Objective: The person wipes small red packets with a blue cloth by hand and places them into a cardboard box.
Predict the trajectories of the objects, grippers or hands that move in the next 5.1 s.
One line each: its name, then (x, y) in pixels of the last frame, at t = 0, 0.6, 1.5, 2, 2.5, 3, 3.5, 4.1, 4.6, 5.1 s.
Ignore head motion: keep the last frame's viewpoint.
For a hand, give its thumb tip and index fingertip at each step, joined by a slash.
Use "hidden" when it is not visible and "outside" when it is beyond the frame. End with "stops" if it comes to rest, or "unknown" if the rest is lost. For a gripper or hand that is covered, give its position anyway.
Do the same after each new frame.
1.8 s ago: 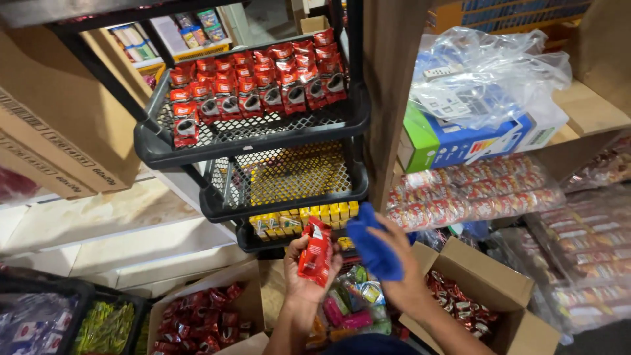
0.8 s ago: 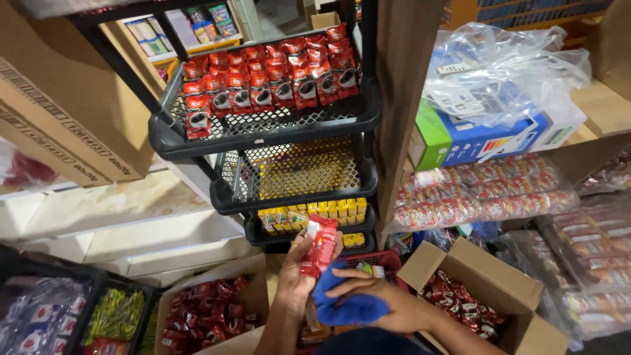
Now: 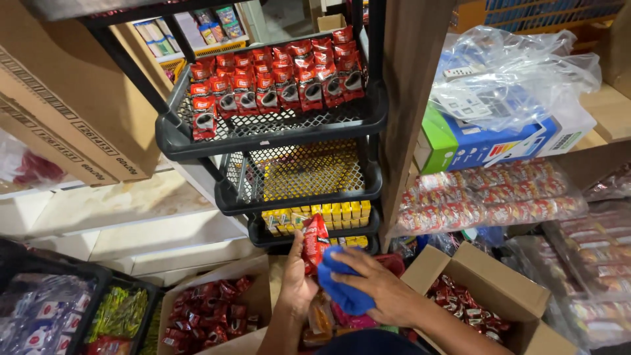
blue cloth: (344, 283) (343, 248) (392, 285) (402, 280) (382, 271) (353, 226) (283, 257) (306, 255) (267, 153) (279, 121)
red coffee packet: (314, 245) (319, 243) (326, 240) (371, 270) (349, 264) (299, 245) (267, 218) (259, 220) (222, 123) (247, 99)
left hand: (297, 233)/(315, 233) (311, 238)/(335, 227) (305, 229)/(318, 222) (352, 246)/(376, 248) (366, 291)/(349, 229) (262, 226)/(302, 222) (236, 208)/(269, 199) (246, 201)/(251, 198) (201, 88)/(216, 93) (226, 102)/(213, 93)
right hand: (357, 299)/(331, 273) (346, 268)/(332, 240) (393, 302)/(380, 289) (401, 280)/(388, 263) (382, 250)/(376, 249) (352, 226)/(350, 200) (286, 281)/(271, 255) (293, 248)/(296, 242) (238, 148)/(244, 133) (250, 108)/(255, 99)

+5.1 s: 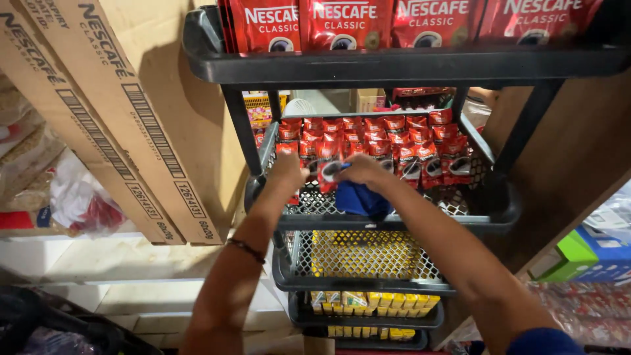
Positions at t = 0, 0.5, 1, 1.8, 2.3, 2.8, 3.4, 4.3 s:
blue cloth: (361, 199) (346, 209) (341, 207) (345, 210) (351, 200) (340, 205) stops
red coffee packet: (330, 173) (319, 182) (317, 176) (317, 179) (319, 178) (312, 185) (312, 176) (313, 179)
left hand: (309, 173)/(295, 162) (299, 179)/(281, 162) (304, 182)/(283, 163) (304, 199)/(300, 199) (307, 193)/(305, 197) (295, 190)/(298, 161) (288, 187)/(294, 156) (291, 194)/(295, 161)
right hand: (333, 182)/(337, 173) (323, 195)/(330, 182) (321, 193)/(328, 186) (320, 196)/(331, 190) (323, 184)/(333, 181) (314, 187)/(321, 182) (318, 185)/(322, 175) (319, 184)/(327, 178)

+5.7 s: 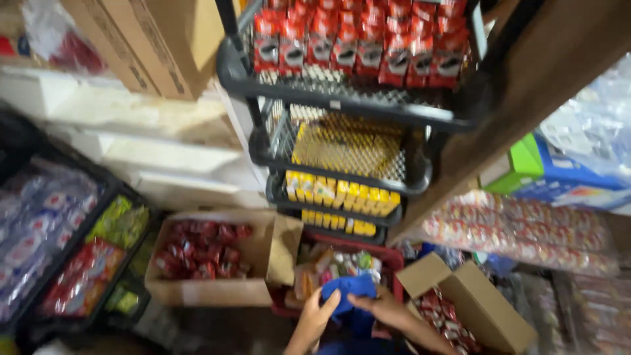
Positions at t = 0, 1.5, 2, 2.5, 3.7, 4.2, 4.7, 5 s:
blue cloth: (351, 301) (381, 337) (384, 338) (379, 335) (329, 318) (346, 317) (362, 328) (370, 333)
left hand: (336, 297)/(339, 289) (362, 342)/(367, 339) (365, 347)/(370, 339) (359, 344)/(363, 343) (238, 272)/(239, 277) (230, 249)/(222, 250) (218, 249)/(201, 240) (217, 255)/(203, 254)
right hand: (354, 300)/(348, 296) (385, 330)/(387, 339) (388, 331)/(385, 335) (382, 330)/(386, 337) (332, 318)/(325, 306) (351, 322)/(344, 309) unknown

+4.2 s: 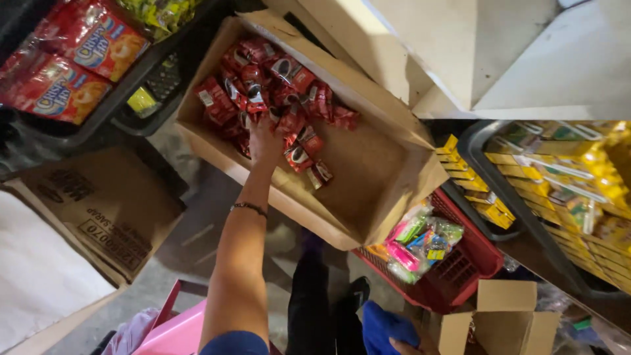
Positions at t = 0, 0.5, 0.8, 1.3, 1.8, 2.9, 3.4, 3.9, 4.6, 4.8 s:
blue cloth: (387, 330) (381, 323) (379, 319) (419, 325) outside outside outside outside outside outside
red coffee packet: hidden hidden (253, 117) (357, 243) outside outside outside outside outside outside
long open cardboard box of red packets: (306, 133) (306, 133) (306, 133) (306, 133) (306, 133) (307, 145) (299, 149) (349, 188) (360, 198) (342, 210)
left hand: (281, 130)/(269, 123) (264, 114)/(246, 86) (260, 129)/(241, 114) (352, 287)/(348, 224) outside (382, 221)/(373, 201) (359, 217)/(359, 207) (416, 281)/(421, 270) (423, 295)/(418, 262) outside

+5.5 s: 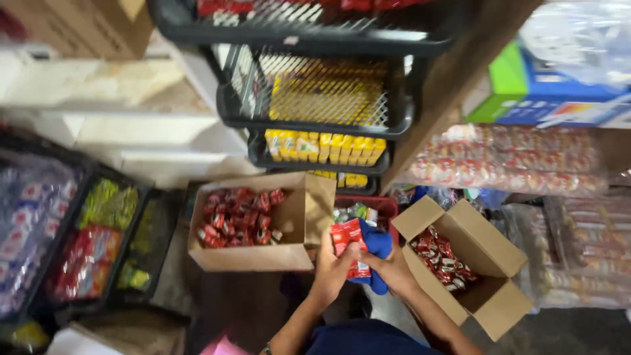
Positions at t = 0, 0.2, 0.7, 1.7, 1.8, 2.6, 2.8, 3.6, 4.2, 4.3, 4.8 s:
blue cloth: (375, 254) (396, 265) (413, 265) (357, 233) (352, 245) (372, 236) (364, 222) (347, 236) (326, 224) (319, 223) (297, 182)
red coffee packet: (349, 248) (368, 258) (383, 251) (337, 219) (333, 216) (364, 267) (358, 255) (333, 196) (305, 182) (298, 176) (282, 177)
left hand: (355, 247)/(349, 228) (372, 255)/(368, 234) (374, 236)/(383, 227) (330, 214)/(357, 207) (320, 210)/(347, 203) (344, 221)/(371, 218) (336, 217)/(363, 217) (308, 196)/(340, 202) (288, 173)/(316, 172) (281, 168)/(303, 162) (278, 171)/(289, 156)
right hand: (362, 255)/(363, 247) (378, 267)/(378, 250) (407, 261)/(409, 253) (351, 258)/(350, 226) (355, 269)/(344, 241) (361, 262)/(361, 223) (357, 242)/(358, 210) (344, 256)/(337, 232) (320, 234)/(316, 211) (316, 237)/(309, 217) (285, 198)/(287, 173)

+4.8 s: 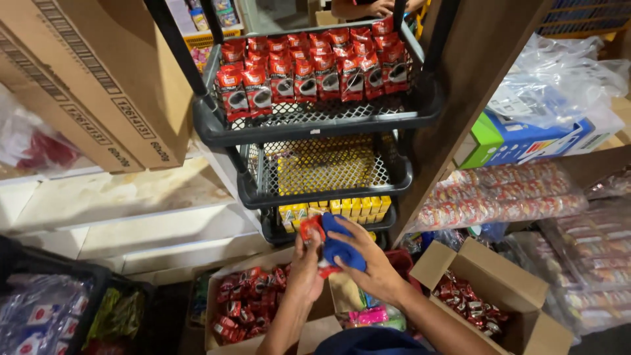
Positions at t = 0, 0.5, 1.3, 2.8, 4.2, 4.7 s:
blue cloth: (341, 244) (351, 297) (389, 255) (379, 277) (395, 256) (371, 260)
red coffee packet: (317, 243) (308, 242) hidden (343, 246) (352, 242) (333, 228)
left hand: (315, 238)/(317, 222) (306, 230)/(310, 220) (359, 244)/(374, 237) (341, 245)/(361, 241) (362, 243)/(345, 230) (327, 230)/(330, 226)
right hand: (335, 260)/(329, 237) (355, 307)/(345, 293) (388, 282)/(379, 257) (382, 307)/(375, 289) (384, 251)/(382, 236) (370, 285)/(366, 259)

